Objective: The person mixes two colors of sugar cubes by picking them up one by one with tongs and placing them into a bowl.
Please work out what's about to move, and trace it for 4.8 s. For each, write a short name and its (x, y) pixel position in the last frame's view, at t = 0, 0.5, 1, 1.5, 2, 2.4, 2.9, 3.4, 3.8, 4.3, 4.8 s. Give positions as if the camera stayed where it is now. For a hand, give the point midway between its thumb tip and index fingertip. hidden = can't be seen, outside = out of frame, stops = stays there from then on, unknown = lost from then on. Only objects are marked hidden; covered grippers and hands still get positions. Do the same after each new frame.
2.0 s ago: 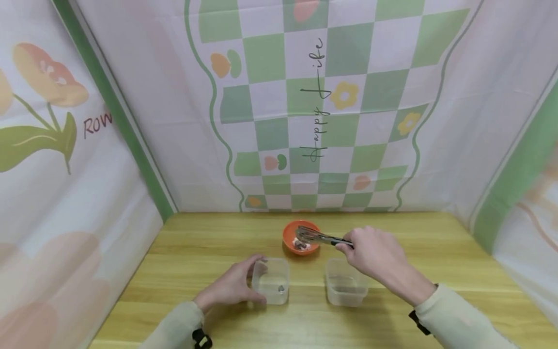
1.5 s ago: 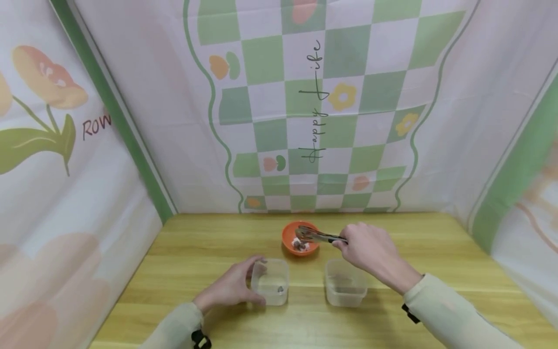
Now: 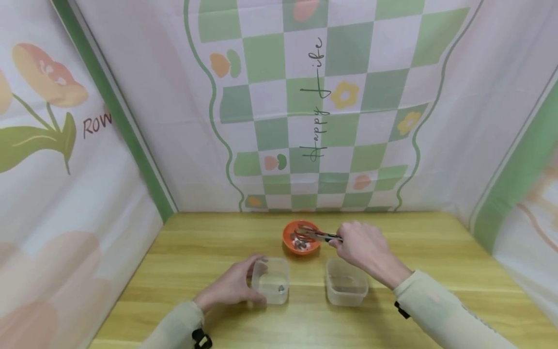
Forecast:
metal tongs: (322, 236) (322, 234) (314, 238) (307, 244) (299, 253) (297, 259) (289, 268) (278, 276) (274, 282) (276, 283) (277, 279)
right hand: (348, 245) (349, 246) (343, 251) (333, 254) (324, 264) (320, 267) (315, 266) (301, 265) (292, 265) (291, 265) (299, 269)

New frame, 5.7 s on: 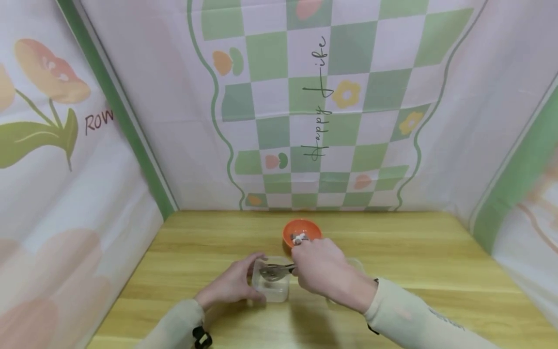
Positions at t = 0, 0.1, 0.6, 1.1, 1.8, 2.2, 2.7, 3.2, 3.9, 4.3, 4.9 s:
metal tongs: (287, 269) (288, 270) (296, 269) (302, 267) (310, 258) (318, 251) (327, 239) (331, 231) (329, 234) (329, 232) (337, 240)
brown sugar cube: (269, 272) (271, 273) (273, 268) (275, 264) (280, 254) (289, 244) (299, 230) (306, 224) (305, 229) hidden hidden
right hand: (311, 271) (313, 273) (324, 279) (328, 279) (336, 272) (342, 262) (351, 250) (357, 245) (350, 246) (353, 247) (355, 248)

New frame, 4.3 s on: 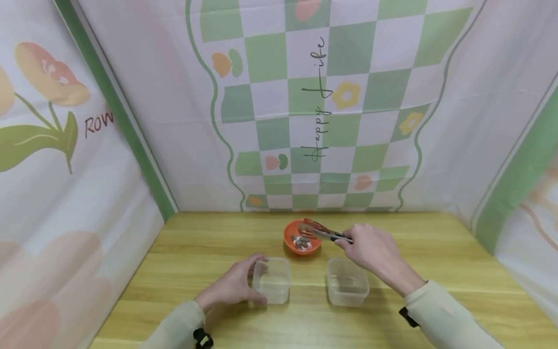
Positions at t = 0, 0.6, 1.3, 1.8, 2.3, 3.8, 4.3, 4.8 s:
metal tongs: (330, 233) (337, 241) (344, 260) (350, 262) (359, 261) (421, 264) (419, 265) (415, 267)
left hand: (280, 279) (280, 279) (281, 278) (281, 277) (281, 276) (257, 275) (258, 279) (262, 282)
right hand: (354, 248) (356, 249) (368, 271) (374, 280) (383, 277) (444, 281) (444, 285) (440, 285)

